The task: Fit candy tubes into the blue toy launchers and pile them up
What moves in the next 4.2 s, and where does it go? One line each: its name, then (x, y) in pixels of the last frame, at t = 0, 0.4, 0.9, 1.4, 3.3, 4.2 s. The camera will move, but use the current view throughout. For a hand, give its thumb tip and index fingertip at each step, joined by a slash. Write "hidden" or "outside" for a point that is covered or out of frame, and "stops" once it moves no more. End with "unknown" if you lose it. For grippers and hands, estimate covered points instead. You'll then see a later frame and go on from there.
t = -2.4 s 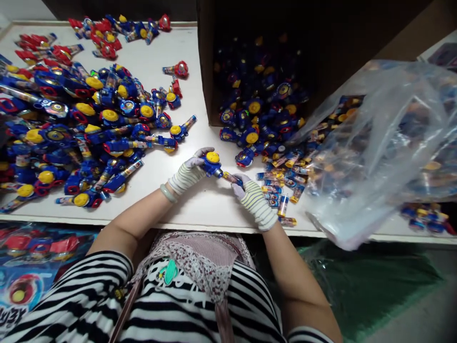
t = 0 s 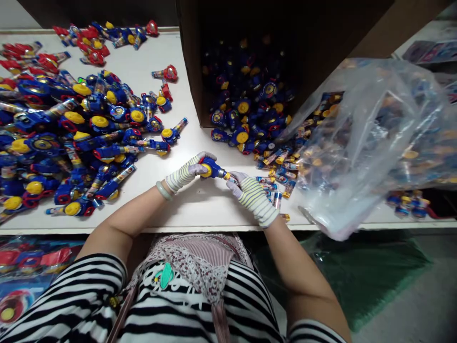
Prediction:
blue toy launcher: (210, 169) (209, 175) (208, 177) (205, 176) hidden hidden
candy tube: (233, 179) (226, 193) (221, 194) hidden hidden hidden
left hand: (207, 169)/(213, 159) (216, 174)/(214, 172) (215, 174)/(214, 173) (211, 169)/(210, 172) (192, 119)/(191, 110) (212, 176)/(218, 163)
right hand: (228, 181)/(227, 174) (218, 189)/(219, 192) (213, 191)/(214, 191) unknown

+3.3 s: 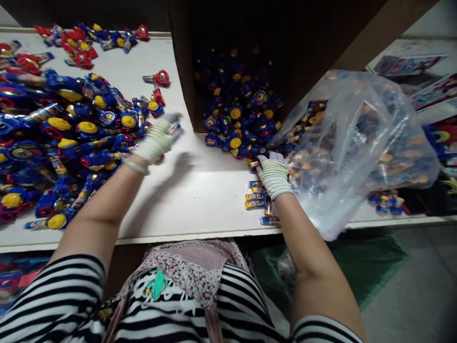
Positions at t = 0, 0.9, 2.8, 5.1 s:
left hand: (186, 126)/(185, 116) (207, 183)/(213, 169) unknown
right hand: (259, 166)/(258, 158) (218, 189)/(218, 193) (226, 184)/(227, 179) (242, 178)/(241, 170)

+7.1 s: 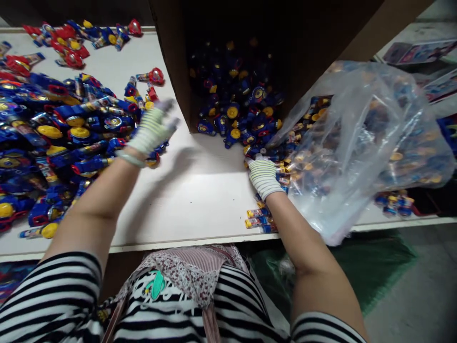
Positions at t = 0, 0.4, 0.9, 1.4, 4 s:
blue toy launcher: (206, 127) (209, 139) (207, 171) (205, 168) hidden
right hand: (250, 167)/(245, 161) (239, 186)/(236, 176) (233, 182)/(234, 174) (227, 182)/(227, 175) (234, 183)/(233, 177)

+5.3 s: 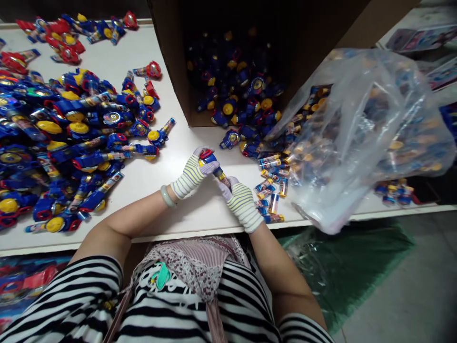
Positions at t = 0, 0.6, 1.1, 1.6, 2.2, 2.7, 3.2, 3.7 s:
blue toy launcher: (210, 161) (199, 163) hidden hidden hidden hidden hidden hidden
candy tube: (225, 182) (210, 187) hidden hidden hidden hidden hidden hidden
blue toy launcher: (231, 139) (231, 139) (231, 139) (218, 150) (211, 165) (181, 147) hidden hidden
candy tube: hidden hidden hidden (242, 173) (228, 188) (207, 173) hidden hidden
left hand: (220, 164)/(213, 152) (204, 163)/(200, 151) unknown
right hand: (219, 183)/(221, 184) (209, 177)/(198, 187) (267, 164)/(263, 163) (241, 176)/(241, 169) (221, 181)/(217, 187) (214, 172)/(209, 169) (262, 163)/(261, 155) (251, 173)/(249, 165)

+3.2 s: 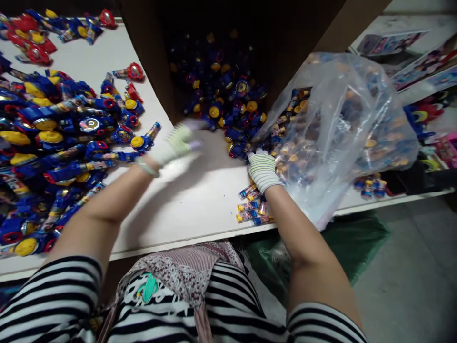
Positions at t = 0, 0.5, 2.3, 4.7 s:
right hand: (249, 164)/(248, 156) (238, 175)/(236, 166) (240, 154)/(250, 151) (236, 171)/(235, 166)

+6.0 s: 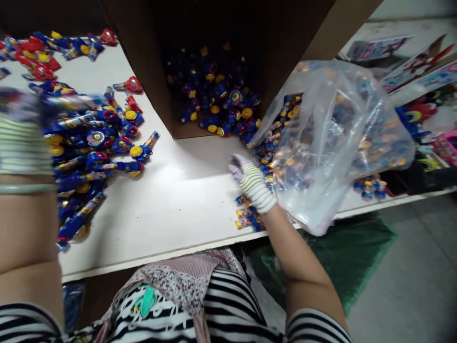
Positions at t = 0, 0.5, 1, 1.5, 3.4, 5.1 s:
blue toy launcher: hidden (209, 112) (195, 155) (196, 169) hidden hidden
candy tube: hidden (267, 149) (215, 176) (217, 188) hidden hidden
heap of blue toy launchers: (214, 92) (214, 92) (214, 92) (214, 92) (214, 92) (221, 84)
right hand: (228, 163)/(229, 155) (264, 147)/(270, 146) (211, 174)/(212, 170) (212, 178)/(206, 191) (213, 180)/(213, 173) (246, 57)/(251, 54)

